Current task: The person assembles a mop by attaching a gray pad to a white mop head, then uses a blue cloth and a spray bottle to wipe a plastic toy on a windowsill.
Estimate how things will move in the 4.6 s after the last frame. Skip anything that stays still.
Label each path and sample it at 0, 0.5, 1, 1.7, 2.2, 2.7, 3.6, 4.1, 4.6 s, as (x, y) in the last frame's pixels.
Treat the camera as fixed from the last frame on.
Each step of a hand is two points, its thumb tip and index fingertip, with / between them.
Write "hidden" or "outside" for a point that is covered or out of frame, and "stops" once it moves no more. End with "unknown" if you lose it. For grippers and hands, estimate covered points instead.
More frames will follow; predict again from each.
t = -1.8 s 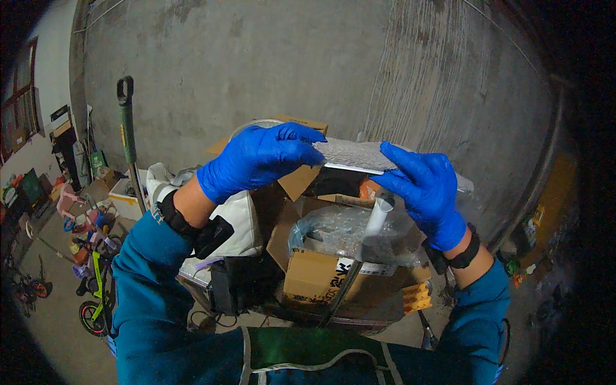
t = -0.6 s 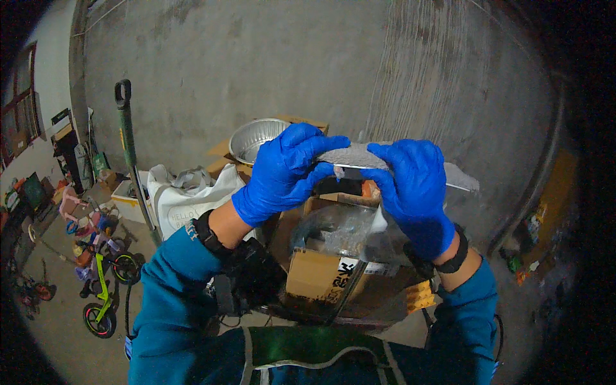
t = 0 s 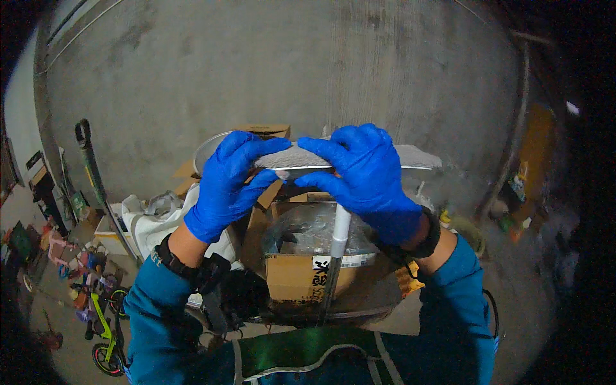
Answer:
white flat mop with metal pole: (342, 223) (335, 225) (336, 217) (336, 220) (322, 244) (319, 198) (332, 203) (333, 199) (335, 198)
gray mop pad: (313, 158) (311, 157) (317, 154) (320, 156) (346, 179) (344, 156) (347, 147) (337, 128) (336, 136)
left hand: (283, 175)/(282, 141) (289, 174)/(287, 142) (284, 176)/(281, 142) (238, 158)/(243, 142) (331, 208)/(342, 185) (327, 197)/(326, 171) (297, 149)/(303, 111) (292, 141)/(309, 122) (297, 145)/(316, 126)
right hand: (310, 179)/(311, 142) (306, 174)/(304, 144) (322, 181)/(325, 139) (328, 183)/(328, 147) (367, 190)/(362, 164) (384, 227)/(406, 133) (419, 168)/(409, 149) (382, 162)/(383, 119) (373, 145)/(369, 134)

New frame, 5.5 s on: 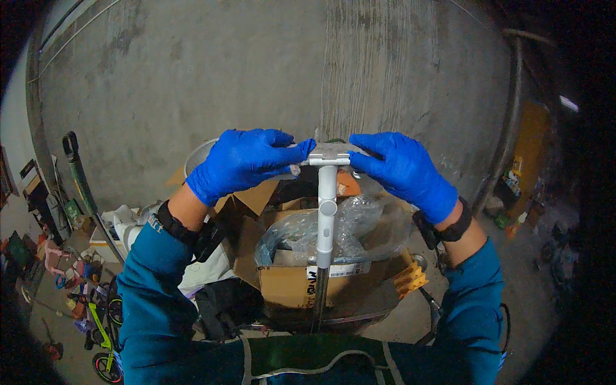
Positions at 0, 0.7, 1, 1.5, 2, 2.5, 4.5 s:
gray mop pad: (329, 148) (326, 151) (320, 153) (297, 161) (355, 147) (351, 148) (349, 142)
left hand: (289, 166)/(309, 151) (289, 175)/(295, 159) (293, 138)/(296, 114) (350, 153)/(330, 163) (346, 153)/(337, 160) (334, 152)/(324, 150) (335, 146)/(349, 129)
right hand: (359, 169)/(349, 151) (358, 169)/(354, 145) (359, 171)/(353, 147) (358, 171)/(348, 151) (402, 156)/(399, 132) (391, 159)/(383, 130) (380, 149)/(381, 142)

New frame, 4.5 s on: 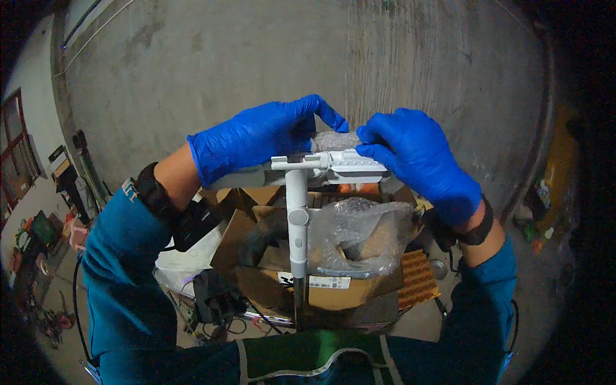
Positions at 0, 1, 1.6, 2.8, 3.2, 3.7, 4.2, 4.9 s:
white flat mop with metal pole: (298, 218) (282, 217) (289, 217) (295, 217) stops
gray mop pad: (329, 141) (305, 143) (319, 146) (348, 143) (343, 143) (342, 142) (339, 134) (317, 140)
left hand: (310, 146)/(330, 126) (310, 144)/(308, 130) (314, 146)/(311, 138) (301, 153)/(315, 147) (304, 152)/(322, 147) (302, 150)/(313, 148) (305, 158)/(307, 142) (308, 151)/(327, 94)
right hand: (369, 151)/(372, 142) (337, 144)/(346, 135) (345, 150)/(353, 142) (371, 147)/(376, 146) (378, 143)/(379, 137) (369, 170)/(375, 142) (367, 145)/(384, 122) (372, 145)/(371, 156)

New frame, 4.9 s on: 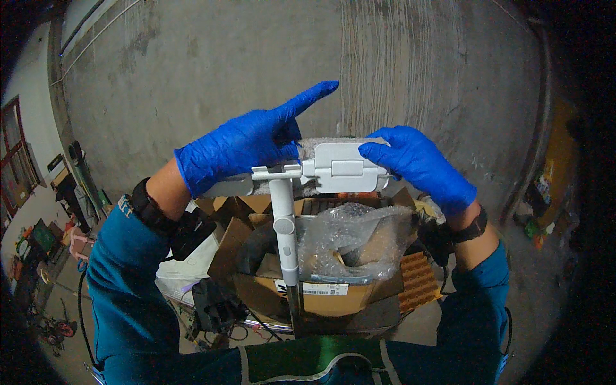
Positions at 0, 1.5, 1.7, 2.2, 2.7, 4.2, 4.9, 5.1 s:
white flat mop with metal pole: (285, 226) (285, 230) (285, 230) (285, 230) (285, 230) (291, 211) stops
gray mop pad: (308, 146) (215, 148) (215, 148) (215, 148) (215, 148) (268, 140) (220, 140) (221, 140)
left hand: (301, 158)/(319, 98) (368, 109)/(362, 61) (404, 99)/(404, 64) (367, 122)/(363, 79) (250, 109)/(345, 55) (193, 115)/(222, 148) (204, 155)/(212, 142) (203, 148)/(209, 144)
right hand: (365, 149)/(366, 160) (505, 125)/(413, 71) (483, 125)/(359, 77) (441, 114)/(376, 73) (322, 123)/(281, 99) (301, 119)/(301, 124) (245, 145)/(253, 138) (243, 150)/(249, 137)

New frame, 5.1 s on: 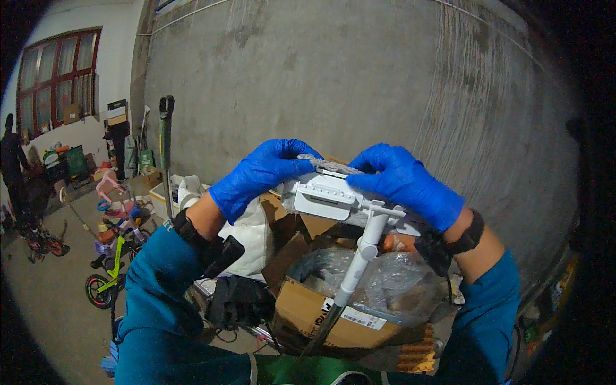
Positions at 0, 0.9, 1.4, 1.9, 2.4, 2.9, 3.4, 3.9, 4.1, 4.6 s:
gray mop pad: (334, 167) (336, 166) (337, 165) (339, 169) (333, 186) (332, 186) (332, 185) (325, 181) (323, 178) (333, 176)
left hand: (314, 165)/(317, 163) (307, 154)/(310, 155) (308, 153)/(310, 155) (307, 156)/(306, 159) (301, 183)/(298, 182) (297, 186)/(300, 184) (300, 177)/(301, 173) (302, 179)/(291, 172) (300, 180)/(299, 168) (310, 172)/(309, 157)
right hand: (352, 183)/(356, 173) (355, 182)/(360, 168) (364, 179)/(369, 171) (364, 177)/(367, 173) (356, 192)/(360, 189) (360, 197)/(357, 191) (356, 191)/(364, 187) (347, 188)/(360, 183) (348, 185)/(351, 175) (366, 183)/(371, 180)

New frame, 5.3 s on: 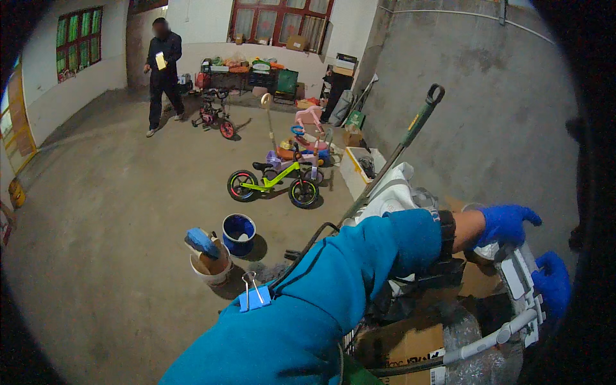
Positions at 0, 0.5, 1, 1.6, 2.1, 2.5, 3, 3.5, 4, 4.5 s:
gray mop pad: (529, 258) (523, 257) (522, 255) (524, 259) (521, 261) (520, 268) (524, 261) stops
left hand: (515, 248)/(534, 223) (516, 242)/(531, 229) (510, 239)/(528, 219) (516, 235)/(525, 229) (517, 237)/(530, 231) (509, 245)/(519, 239) (511, 240)/(526, 234) stops
right hand: (535, 280)/(539, 271) (530, 275)/(533, 264) (530, 276)/(533, 273) (529, 276)/(532, 253) (521, 282)/(517, 252) (521, 284)/(516, 257) (531, 280)/(535, 272) (532, 284)/(535, 280) (535, 283)/(533, 283) (522, 290)/(532, 286)

